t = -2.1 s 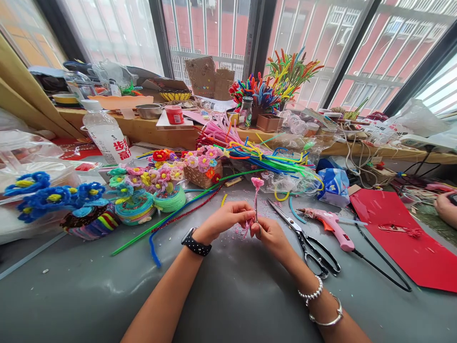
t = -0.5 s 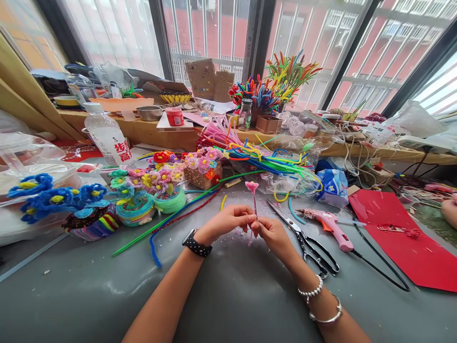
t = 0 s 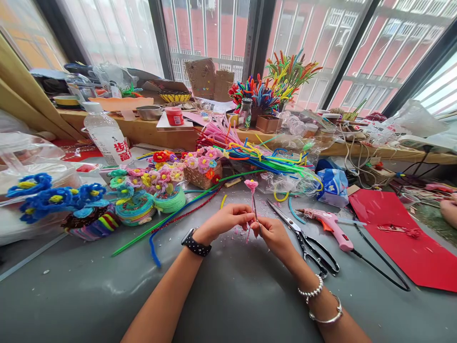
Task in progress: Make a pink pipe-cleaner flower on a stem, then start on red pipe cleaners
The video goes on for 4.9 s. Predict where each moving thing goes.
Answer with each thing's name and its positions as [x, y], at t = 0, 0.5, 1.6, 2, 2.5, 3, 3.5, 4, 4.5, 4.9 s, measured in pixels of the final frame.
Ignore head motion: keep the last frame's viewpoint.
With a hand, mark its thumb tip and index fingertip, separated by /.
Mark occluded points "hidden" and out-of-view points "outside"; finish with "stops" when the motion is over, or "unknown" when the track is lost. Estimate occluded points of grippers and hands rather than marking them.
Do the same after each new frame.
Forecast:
pink pipe-cleaner flower on a stem: [251, 187] [253, 187] [240, 180] [245, 179] [234, 177] [237, 178] [228, 174] [236, 177] [231, 175] [237, 177]
small pink-handled scissors: [256, 216] [255, 217] [261, 214] [257, 216] [258, 216] [246, 232] [246, 228] stops
left hand: [256, 217]/[255, 224] [257, 217]/[253, 220] [254, 208]/[250, 211] [253, 206]/[251, 210] [240, 192]/[241, 196] [240, 193]/[242, 197] [235, 189]/[238, 192] [241, 193]/[242, 196] [237, 191]/[239, 194] [241, 193]/[242, 196]
right hand: [251, 221]/[253, 237] [246, 224]/[254, 237] [253, 218]/[255, 234] [248, 222]/[248, 230] [251, 222]/[246, 234] [248, 245]/[236, 254] [240, 234]/[246, 252] [244, 241]/[242, 254] [244, 237]/[245, 254] [243, 237]/[242, 256]

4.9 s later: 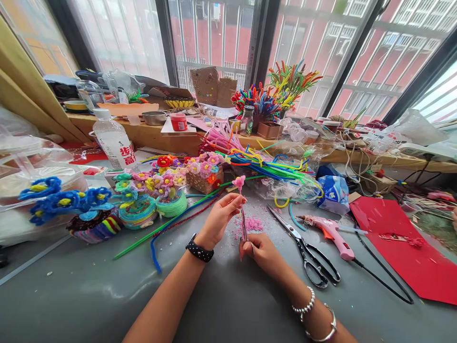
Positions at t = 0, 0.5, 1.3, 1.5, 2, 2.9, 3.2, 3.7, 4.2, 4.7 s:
pink pipe-cleaner flower on a stem: [239, 183] [233, 182] [236, 184] [234, 183] [230, 181] [226, 183] [229, 181] [233, 182] [229, 181] [226, 180]
small pink-handled scissors: [245, 233] [247, 233] [249, 232] [250, 229] [255, 227] [246, 231] [249, 230] [245, 234] stops
left hand: [243, 200]/[243, 202] [239, 197]/[240, 200] [243, 199]/[244, 202] [241, 198]/[242, 201] [236, 195]/[238, 200] [237, 196]/[237, 198] [237, 195]/[239, 197] [238, 196]/[240, 197] [236, 194]/[237, 195] [236, 194]/[236, 194]
right hand: [244, 244]/[243, 263] [244, 241]/[246, 260] [244, 238]/[250, 258] [245, 236]/[251, 255] [256, 235]/[247, 250] [244, 239]/[248, 261] [251, 239]/[247, 260] [239, 246]/[245, 261] [233, 248]/[249, 257] [234, 244]/[252, 255]

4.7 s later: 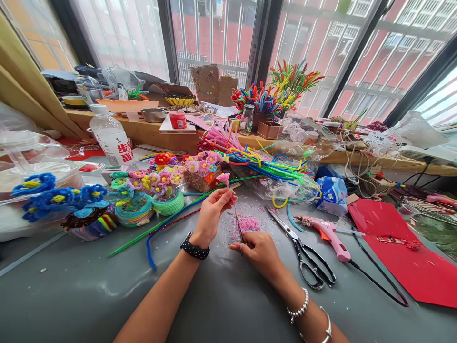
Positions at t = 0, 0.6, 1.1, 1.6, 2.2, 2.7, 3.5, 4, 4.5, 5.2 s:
pink pipe-cleaner flower on a stem: [224, 179] [220, 180] [221, 180] [219, 179] [228, 177] [222, 178] [254, 195] stops
small pink-handled scissors: [241, 232] [241, 231] [240, 231] [242, 229] [247, 227] [253, 225] stops
left hand: [233, 193]/[233, 194] [231, 192]/[231, 193] [233, 193]/[231, 195] [230, 191]/[229, 193] [231, 192]/[234, 192] [228, 191]/[225, 189] [247, 206]/[249, 213] stops
right hand: [230, 243]/[248, 255] [232, 241]/[248, 254] [231, 245]/[245, 255] [236, 238]/[248, 255] [240, 232]/[250, 251] [244, 228]/[249, 249] [242, 232]/[253, 247] [245, 228]/[252, 248] stops

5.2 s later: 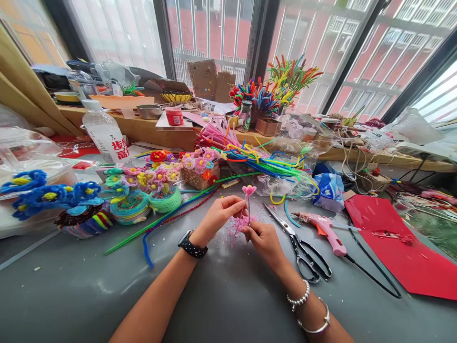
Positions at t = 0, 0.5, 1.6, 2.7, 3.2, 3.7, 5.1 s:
pink pipe-cleaner flower on a stem: [248, 191] [244, 191] [245, 193] [246, 193] [247, 191] [249, 193] [237, 188]
small pink-handled scissors: [249, 221] [250, 220] [248, 222] [249, 223] [250, 221] [250, 222] [267, 216]
left hand: [246, 204]/[246, 213] [247, 205]/[243, 210] [248, 207]/[244, 212] [248, 207]/[245, 211] [246, 204]/[247, 210] [247, 205]/[246, 215] [238, 199]/[237, 197]
right hand: [241, 225]/[248, 244] [241, 226]/[250, 243] [240, 227]/[251, 245] [241, 227]/[253, 244] [241, 226]/[254, 243] [240, 228]/[252, 244] [259, 218]/[265, 226]

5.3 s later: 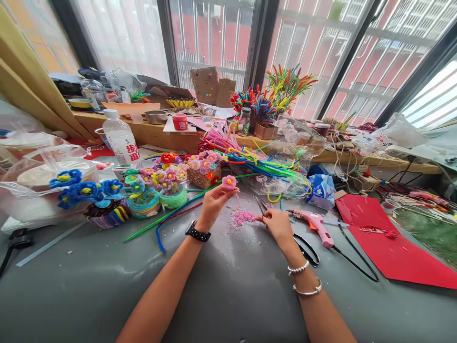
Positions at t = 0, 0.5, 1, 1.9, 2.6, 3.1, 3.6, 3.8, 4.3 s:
pink pipe-cleaner flower on a stem: [228, 183] [184, 143] [195, 139] [202, 155] hidden hidden hidden hidden hidden
small pink-handled scissors: [262, 212] [259, 213] [257, 214] [256, 216] [256, 217] [255, 216] [255, 213] [253, 216] [252, 218]
left hand: [237, 195]/[237, 193] [193, 152]/[192, 151] [201, 147]/[200, 146] [197, 160]/[198, 161] [204, 156]/[204, 156] [219, 161]/[215, 152] [217, 160]/[215, 150] [212, 148]/[212, 144] [215, 142]/[216, 140]
right hand: [260, 219]/[263, 225] [258, 217]/[259, 223] [255, 218]/[257, 224] [252, 220]/[255, 226] [254, 221]/[256, 227] [252, 220]/[255, 227] [255, 219]/[256, 226] [250, 221]/[255, 224] [247, 220]/[252, 226]

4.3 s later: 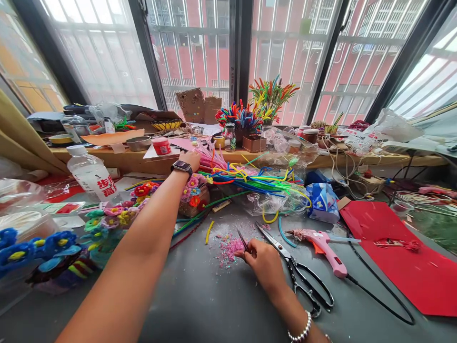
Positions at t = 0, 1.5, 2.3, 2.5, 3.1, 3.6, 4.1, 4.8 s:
bundle of pink and red pipe cleaners: [211, 158] [218, 161] [219, 161] [220, 161] [213, 157] [212, 158] [215, 158] [233, 147]
left hand: [199, 160]/[201, 158] [211, 164]/[210, 159] [207, 164]/[213, 163] [206, 163]/[214, 161] [210, 161]/[216, 155] [203, 164]/[197, 149] [183, 154]/[183, 151] [198, 169]/[200, 169]
right hand: [240, 250]/[247, 256] [245, 253]/[247, 257] [244, 184]/[243, 179] [229, 166]/[228, 167] [219, 160]/[217, 159] [218, 164]/[219, 160] [227, 162]/[226, 159] [245, 153]/[247, 150]

